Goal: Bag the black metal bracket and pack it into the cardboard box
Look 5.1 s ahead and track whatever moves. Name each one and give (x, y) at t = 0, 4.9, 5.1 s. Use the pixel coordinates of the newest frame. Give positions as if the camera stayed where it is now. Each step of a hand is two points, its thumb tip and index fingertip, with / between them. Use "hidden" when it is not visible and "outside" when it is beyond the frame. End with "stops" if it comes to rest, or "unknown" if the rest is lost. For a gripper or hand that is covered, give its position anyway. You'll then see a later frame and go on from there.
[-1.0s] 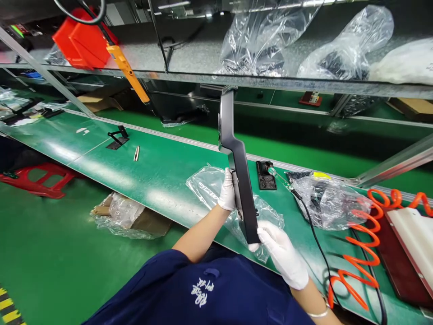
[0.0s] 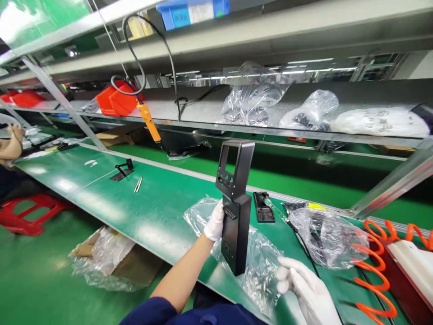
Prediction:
black metal bracket: (235, 203) (235, 243) (242, 238)
clear plastic bag: (249, 253) (238, 244) (244, 241)
left hand: (223, 204)/(233, 201) outside (213, 238)/(218, 246)
right hand: (291, 274)/(279, 262) (268, 256)/(276, 236) (282, 259)/(288, 240)

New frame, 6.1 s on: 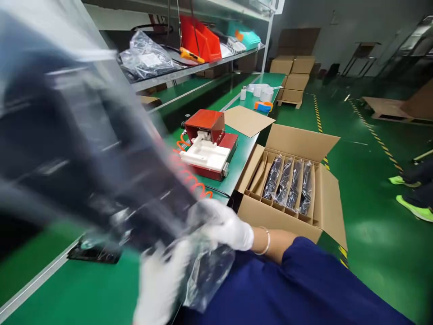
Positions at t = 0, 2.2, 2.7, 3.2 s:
black metal bracket: (95, 162) (262, 170) hidden hidden
clear plastic bag: (108, 172) (262, 170) hidden hidden
left hand: (206, 236)/(215, 238) (193, 261)/(195, 254) (161, 287)/(169, 272) outside
right hand: (196, 235)/(190, 202) (251, 180)/(254, 179) (180, 306)/(180, 312) outside

